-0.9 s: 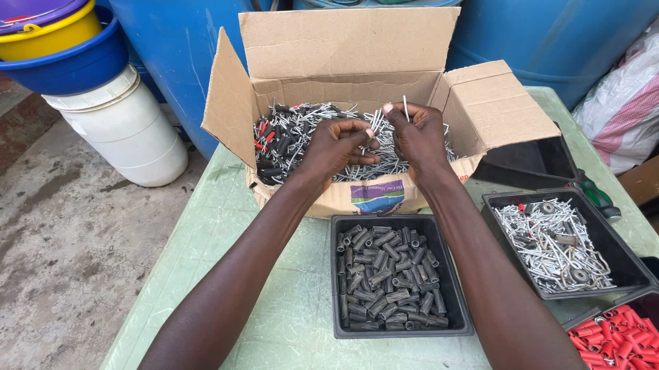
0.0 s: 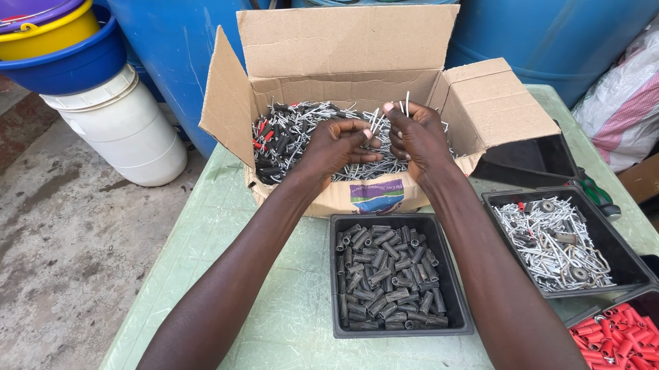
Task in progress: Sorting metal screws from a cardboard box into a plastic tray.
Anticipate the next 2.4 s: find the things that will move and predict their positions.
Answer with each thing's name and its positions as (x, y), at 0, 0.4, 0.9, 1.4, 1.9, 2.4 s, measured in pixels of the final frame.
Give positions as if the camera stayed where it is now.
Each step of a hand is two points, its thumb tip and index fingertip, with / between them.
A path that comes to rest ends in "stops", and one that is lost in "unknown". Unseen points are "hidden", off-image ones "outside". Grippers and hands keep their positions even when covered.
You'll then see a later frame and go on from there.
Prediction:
bunch of bent silver metal pins: (407, 107) (412, 120) (413, 115) (414, 121) (423, 74) (395, 101)
left hand: (371, 135)/(376, 129) (366, 134)/(373, 125) (365, 132)/(367, 121) (363, 133)/(367, 119) (363, 137)/(361, 124) (363, 132)/(368, 108)
right hand: (384, 107)/(381, 115) (416, 96)/(402, 106) (403, 98)/(393, 105) (426, 94)/(401, 98) (412, 76)/(418, 87) (386, 119)/(371, 99)

